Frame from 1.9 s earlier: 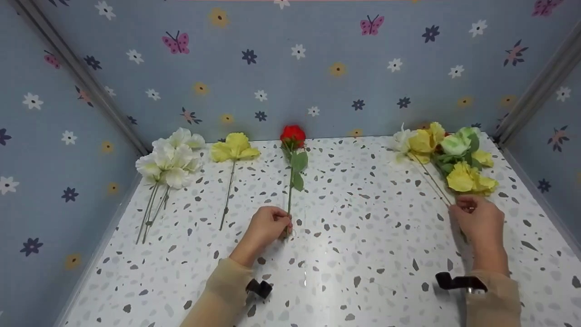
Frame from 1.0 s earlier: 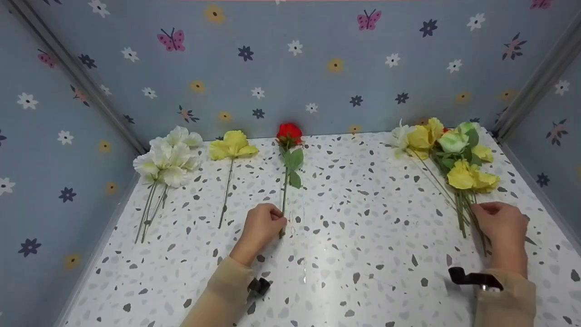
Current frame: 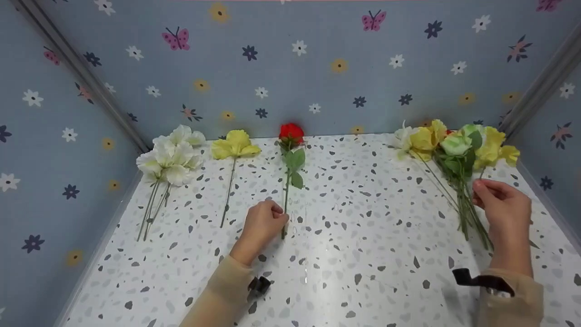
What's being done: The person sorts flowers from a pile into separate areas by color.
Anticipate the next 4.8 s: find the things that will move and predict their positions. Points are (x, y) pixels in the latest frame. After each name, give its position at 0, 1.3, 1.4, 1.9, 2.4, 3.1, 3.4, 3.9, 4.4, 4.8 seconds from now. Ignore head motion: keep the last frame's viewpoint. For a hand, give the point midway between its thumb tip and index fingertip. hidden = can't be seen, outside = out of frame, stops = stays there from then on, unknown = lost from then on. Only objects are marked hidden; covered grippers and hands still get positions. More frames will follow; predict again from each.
yellow flower: (491, 153) (357, 161) (356, 159) (361, 158) (272, 127) (224, 156) stops
pale green rose: (457, 148) (457, 148) (457, 148) (457, 148) (457, 148) (457, 148) (457, 148) (456, 148) (462, 145) (476, 140)
left hand: (277, 211) (334, 232) (333, 231) (325, 224) (254, 188) (208, 205) (204, 208) (211, 208) (214, 208) (216, 207)
right hand: (464, 177) (338, 193) (337, 193) (339, 194) (401, 181) (467, 196) (466, 200) (467, 201) (470, 196) (471, 191)

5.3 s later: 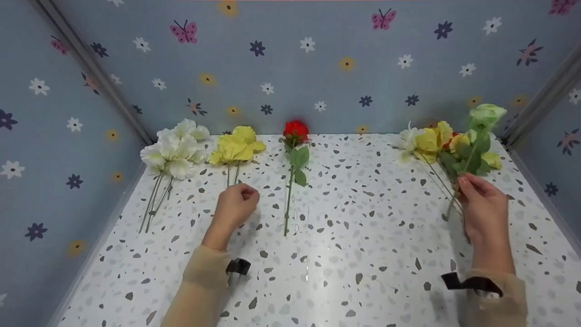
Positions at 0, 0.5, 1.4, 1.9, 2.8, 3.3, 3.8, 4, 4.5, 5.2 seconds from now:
pale green rose: (483, 125) (360, 135) (354, 133) (349, 127) (344, 141) stops
white flower: (409, 142) (409, 142) (409, 142) (409, 142) (409, 142) (409, 142) (409, 142) (413, 143) (411, 126) (377, 113)
left hand: (247, 192) (313, 208) (331, 234) (325, 225) (331, 200) (335, 201) (326, 209) (319, 211) (319, 210) (340, 218)
right hand: (451, 173) (346, 191) (332, 200) (372, 184) (459, 197) (457, 201) (453, 203) (449, 200) (423, 189) (346, 199)

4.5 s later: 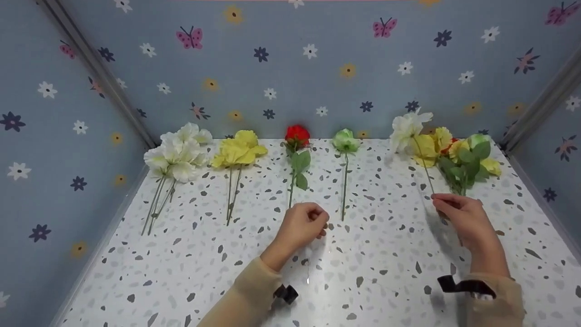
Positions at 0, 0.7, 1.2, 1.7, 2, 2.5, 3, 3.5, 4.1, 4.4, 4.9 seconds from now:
white flower: (411, 132) (378, 119) (365, 124) (367, 125) (367, 121) (223, 86) (175, 121) (172, 133) stops
left hand: (321, 214) (342, 221) (345, 238) (345, 229) (327, 215) (219, 173) (163, 187) (159, 198) (159, 198) (161, 197) (163, 195)
right hand: (423, 194) (347, 202) (348, 198) (346, 200) (356, 199) (440, 191) (460, 203) (455, 205) (455, 207) (455, 208) (461, 209)

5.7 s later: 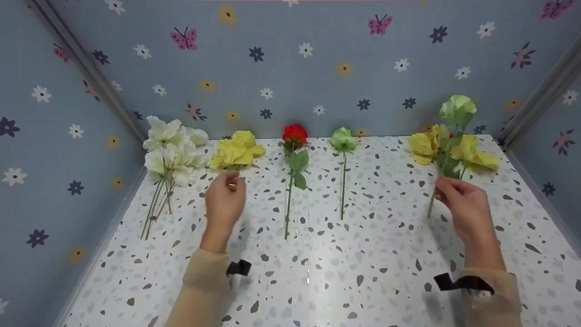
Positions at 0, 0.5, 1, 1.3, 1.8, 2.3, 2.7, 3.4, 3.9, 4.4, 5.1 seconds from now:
pale green rose with leaves: (456, 124) (362, 125) (363, 124) (351, 120) (362, 124) (328, 150) stops
yellow flower: (426, 145) (426, 145) (426, 145) (426, 145) (426, 145) (426, 145) (426, 145) (429, 145) (457, 101) (373, 115) (351, 128)
left hand: (235, 173) (329, 213) (342, 235) (342, 235) (341, 233) (328, 223) (341, 222) (350, 229) (345, 213) (332, 220) (343, 242)
right hand: (426, 176) (345, 196) (340, 197) (341, 197) (342, 199) (428, 189) (459, 200) (459, 202) (443, 178) (351, 193) (336, 201)

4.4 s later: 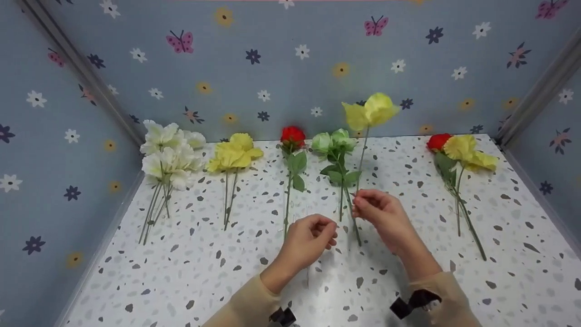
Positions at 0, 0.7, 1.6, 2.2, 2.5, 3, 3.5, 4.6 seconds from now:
yellow flower: (370, 116) (349, 130) (335, 132) (229, 130) stops
red rose: (441, 150) (441, 150) (441, 150) (441, 150) (441, 150) (439, 150) (443, 149) (354, 115)
left hand: (331, 222) (343, 244) (301, 213) (227, 195) (226, 200) (224, 205) (227, 199) (334, 228)
right hand: (350, 194) (335, 203) (367, 196) (456, 200) (460, 205) (455, 206) (457, 197) (346, 197)

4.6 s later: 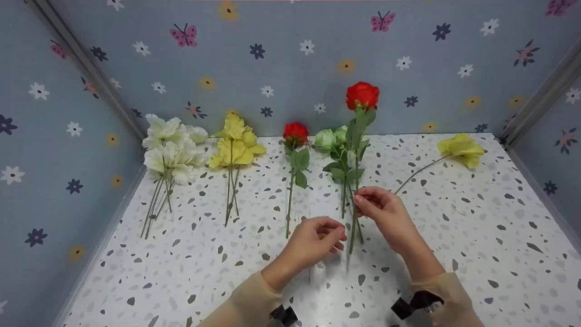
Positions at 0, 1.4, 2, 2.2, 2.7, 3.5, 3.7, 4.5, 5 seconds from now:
red rose: (361, 111) (357, 111) (283, 121) (279, 135) (277, 141) (282, 142) (280, 141) stops
yellow flower: (459, 151) (459, 151) (459, 151) (459, 151) (459, 151) (467, 152) (471, 153) (408, 132) (321, 141)
left hand: (337, 225) (325, 222) (287, 209) (285, 213) (284, 222) (282, 221) (280, 221) (301, 205) (325, 205)
right hand: (349, 194) (361, 191) (394, 189) (393, 187) (400, 174) (429, 190) (432, 191) (382, 183) (326, 222)

